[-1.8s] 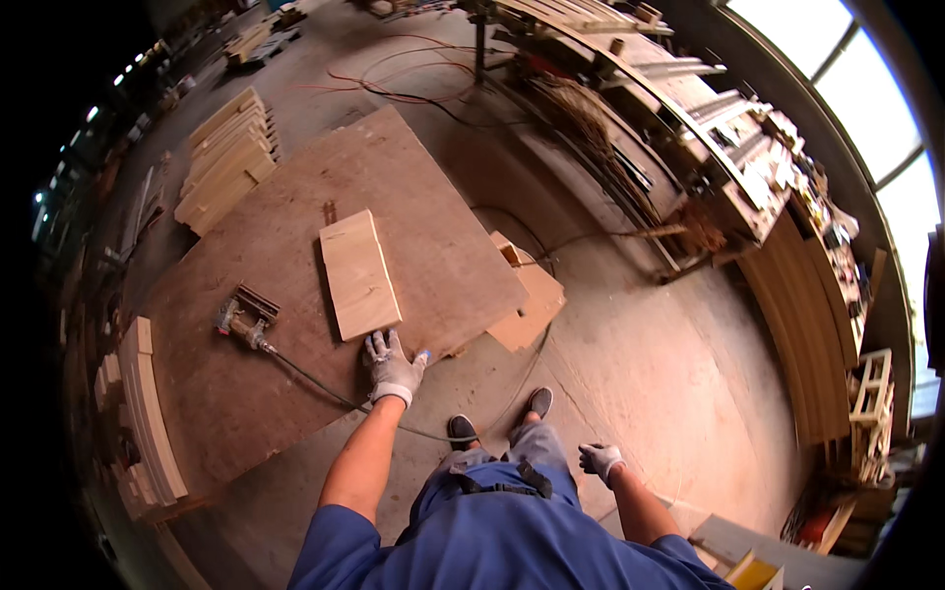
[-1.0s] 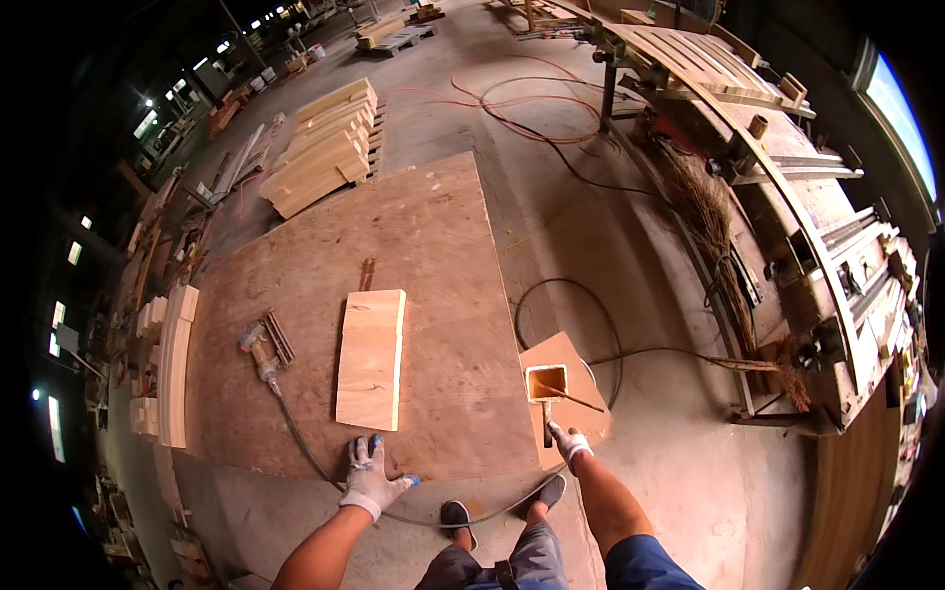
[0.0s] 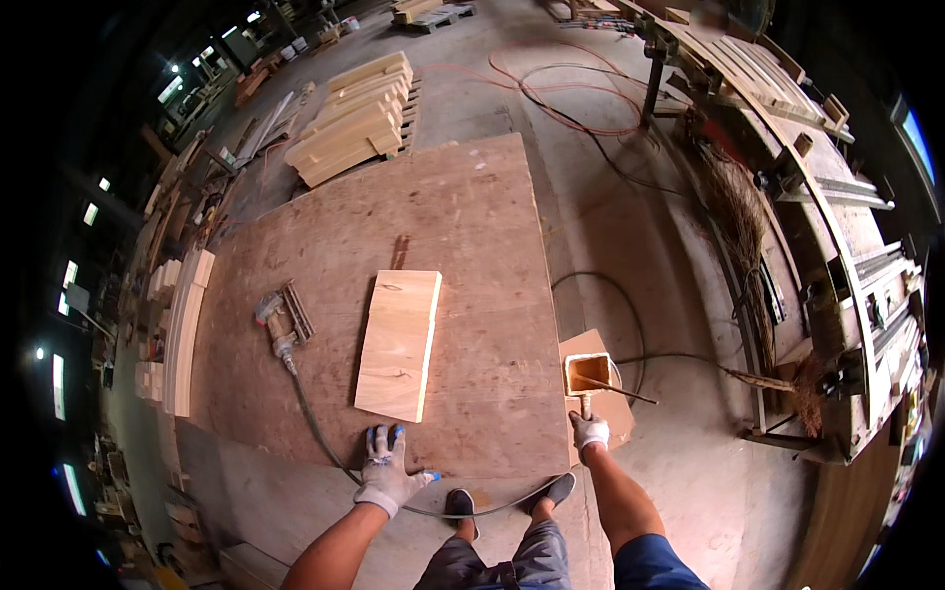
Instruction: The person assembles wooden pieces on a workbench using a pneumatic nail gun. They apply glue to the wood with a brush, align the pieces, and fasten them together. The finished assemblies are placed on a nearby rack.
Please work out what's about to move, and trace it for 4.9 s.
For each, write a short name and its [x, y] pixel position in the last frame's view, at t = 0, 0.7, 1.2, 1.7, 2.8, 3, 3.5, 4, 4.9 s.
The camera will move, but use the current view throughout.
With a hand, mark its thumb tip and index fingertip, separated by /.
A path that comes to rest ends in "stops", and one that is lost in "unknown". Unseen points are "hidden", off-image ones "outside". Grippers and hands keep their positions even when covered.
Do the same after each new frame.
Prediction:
square glue applicator with handle and stick: [588, 375] [513, 480] [229, 503] [200, 493] [186, 379] [195, 380] stops
left hand: [434, 478]/[395, 429] [453, 469]/[431, 428] [362, 516]/[383, 506] [342, 496]/[355, 491] [324, 426]/[335, 420] [341, 427]/[348, 425] [342, 421]/[350, 424] [338, 419]/[349, 419] [336, 419]/[347, 430]
right hand: [571, 413]/[576, 421] [582, 475]/[585, 491] [369, 524]/[371, 524] [335, 521]/[342, 524] [305, 435]/[310, 440] [309, 435]/[315, 443] [314, 434]/[321, 438] [310, 429]/[319, 435] [313, 434]/[321, 443]

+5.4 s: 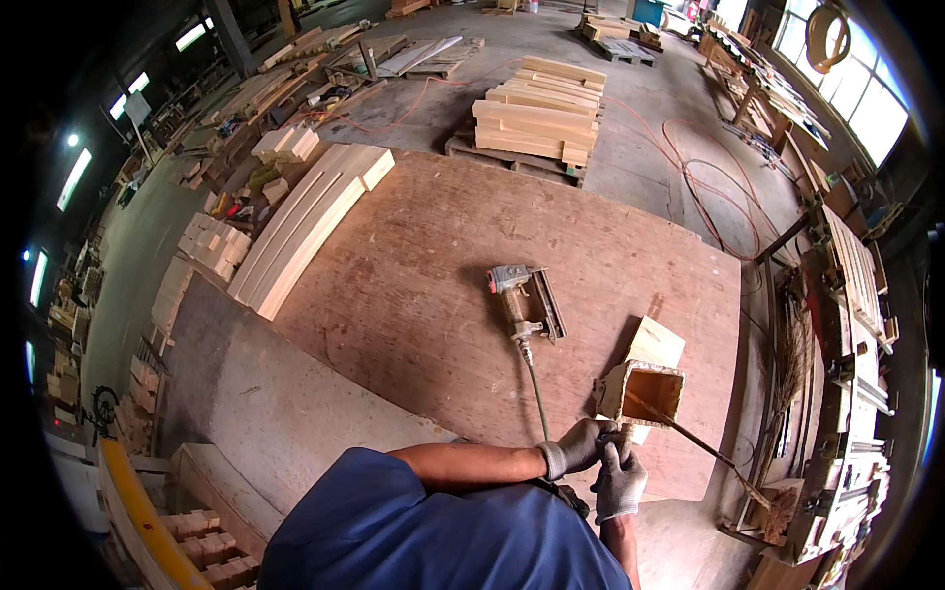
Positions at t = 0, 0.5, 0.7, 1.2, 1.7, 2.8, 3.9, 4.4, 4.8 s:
square glue applicator with handle and stick: [642, 394] [643, 392] [640, 396] [659, 372] [673, 383] [662, 393] [676, 393] [683, 431] [670, 456]
left hand: [619, 439]/[620, 440] [623, 435]/[616, 443] [611, 436]/[614, 443] [628, 416]/[631, 416] [638, 424]/[633, 423] [632, 426]/[638, 426] [639, 430]/[644, 427] [633, 462]/[624, 461] [592, 432]/[605, 406]
right hand: [609, 445]/[603, 452] [608, 446]/[602, 453] [607, 444]/[603, 448] [623, 421]/[617, 433] [635, 425]/[626, 437] [629, 431]/[624, 444] [640, 432]/[628, 441] [648, 464]/[636, 475] [642, 486]/[623, 499]

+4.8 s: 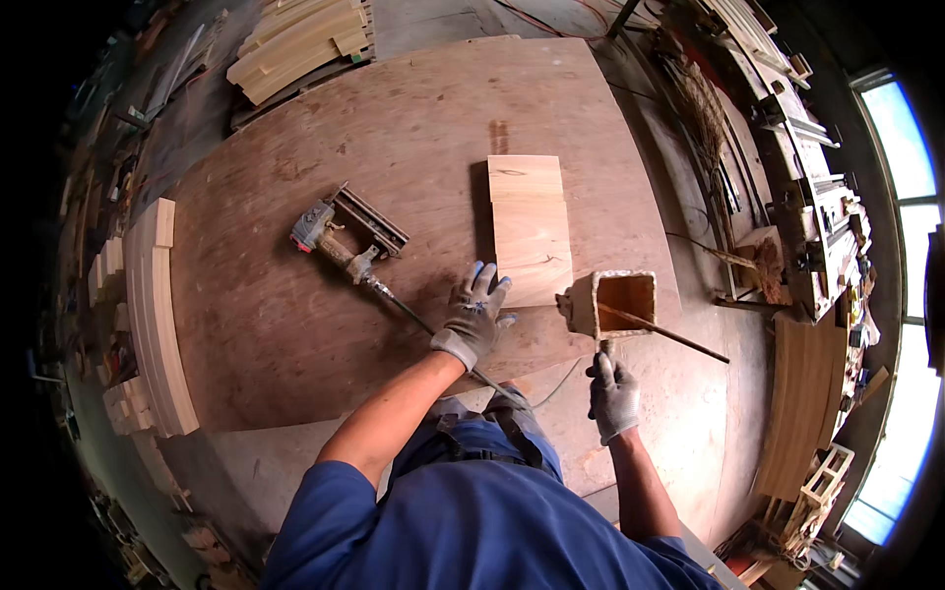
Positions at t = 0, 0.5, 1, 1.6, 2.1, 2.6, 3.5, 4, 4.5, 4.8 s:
square glue applicator with handle and stick: [614, 302] [587, 306] [574, 136] [601, 296] [567, 124] [580, 304] [579, 233] [541, 226] [558, 200] [552, 308]
left hand: [511, 318]/[506, 282] [515, 314]/[513, 285] [518, 314]/[513, 284] [511, 316]/[507, 287] [512, 313]/[506, 288] [508, 313]/[506, 287] [508, 311]/[494, 271] [504, 315]/[484, 277] stops
right hand: [600, 354]/[588, 376] [577, 355]/[571, 373] [562, 180]/[557, 206] [588, 340]/[576, 365] [557, 165]/[553, 193] [568, 349]/[563, 370] [569, 286]/[563, 309] [528, 274]/[531, 296] [548, 257]/[545, 281] [537, 357]/[534, 377]

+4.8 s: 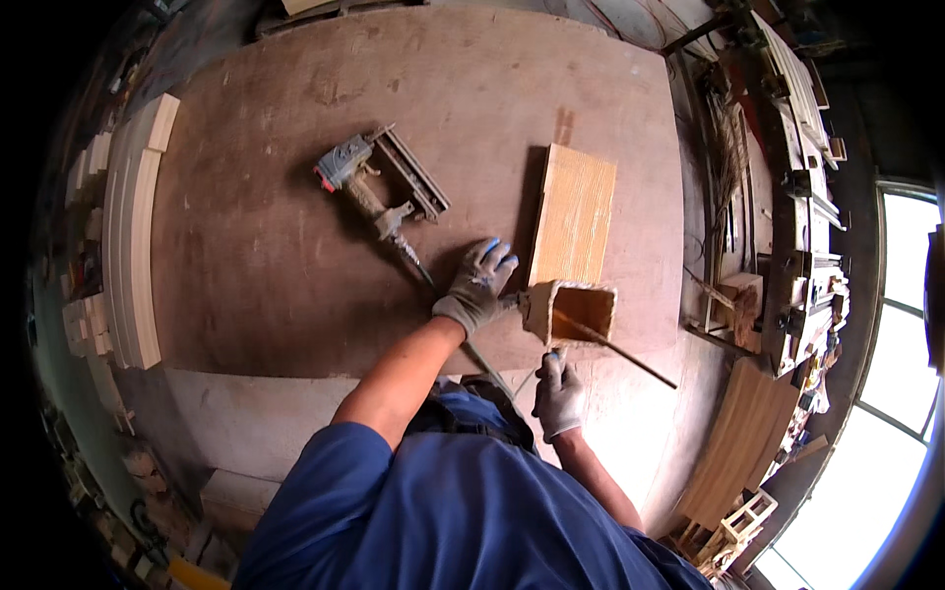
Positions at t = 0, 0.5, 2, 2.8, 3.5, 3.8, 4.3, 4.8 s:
square glue applicator with handle and stick: [573, 313] [599, 118] [591, 308] [646, 203] [622, 150] [673, 191] [611, 315] [648, 148]
right hand: [548, 357]/[538, 374] [579, 154]/[563, 177] [570, 353]/[557, 371] [620, 255]/[603, 274] [599, 188]/[584, 210] [650, 236]/[630, 258] [590, 354]/[579, 374] [631, 181]/[613, 202]

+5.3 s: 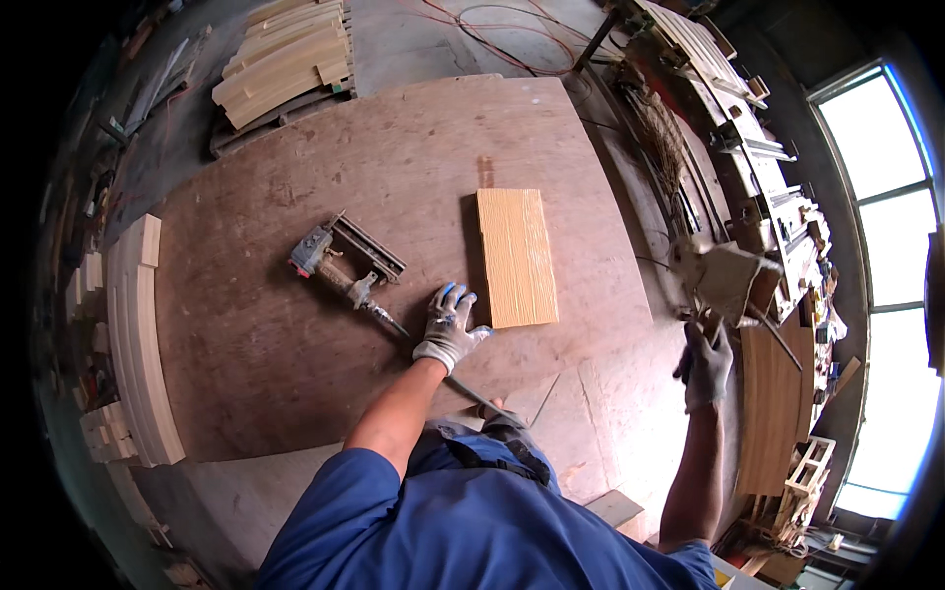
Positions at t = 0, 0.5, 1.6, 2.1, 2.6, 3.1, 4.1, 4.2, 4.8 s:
square glue applicator with handle and stick: [732, 280] [726, 336] [618, 281] [587, 272] [585, 272] [588, 278] hidden hidden hidden
left hand: [486, 330]/[472, 295] [463, 332]/[448, 302] [586, 364]/[603, 317] [590, 365]/[603, 321] [591, 367]/[603, 322] [593, 365]/[603, 322] [492, 410]/[488, 391] [470, 411]/[465, 393] [342, 452]/[331, 446]
right hand: [693, 320]/[692, 327] [700, 371]/[699, 373] [618, 315]/[621, 317] [594, 304]/[597, 304] [591, 303]/[594, 303] [588, 312]/[600, 305] [564, 398]/[566, 400] [554, 397]/[557, 397] [396, 353]/[397, 325]

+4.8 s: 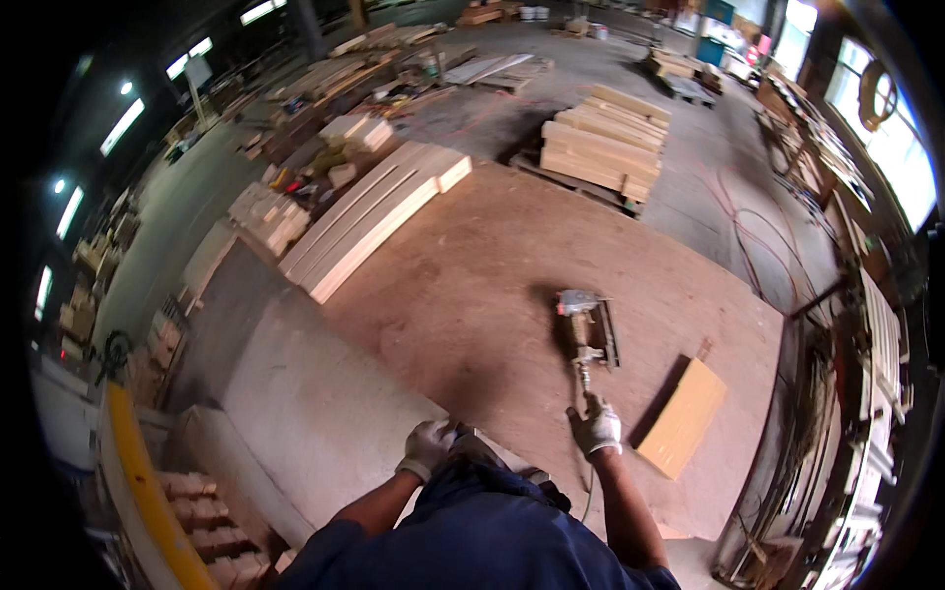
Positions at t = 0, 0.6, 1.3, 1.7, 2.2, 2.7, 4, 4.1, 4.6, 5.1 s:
pneumatic nail gun: [588, 327] [592, 332] [559, 394] [566, 411] [618, 517] [715, 496] hidden hidden hidden hidden
long wooden piece with end block: [387, 221] [388, 222] [415, 233] [505, 292] [524, 360] [530, 358] [485, 334] [484, 336] [483, 316] [483, 315]
left hand: [455, 433]/[450, 422] [380, 277]/[362, 261] [407, 264]/[389, 240] [429, 330]/[436, 296] [468, 353]/[490, 324] [528, 377]/[547, 345] [457, 511]/[436, 510] [467, 545]/[457, 552] [509, 572]/[510, 574] [477, 563]/[475, 566]
right hand: [573, 412]/[590, 397] [576, 371]/[600, 354] [538, 431]/[561, 418] [541, 448]/[560, 447] [589, 544]/[593, 549] [686, 513]/[695, 518] [587, 407]/[601, 359] [588, 404]/[599, 356] [593, 386]/[596, 345] [593, 381]/[591, 355]

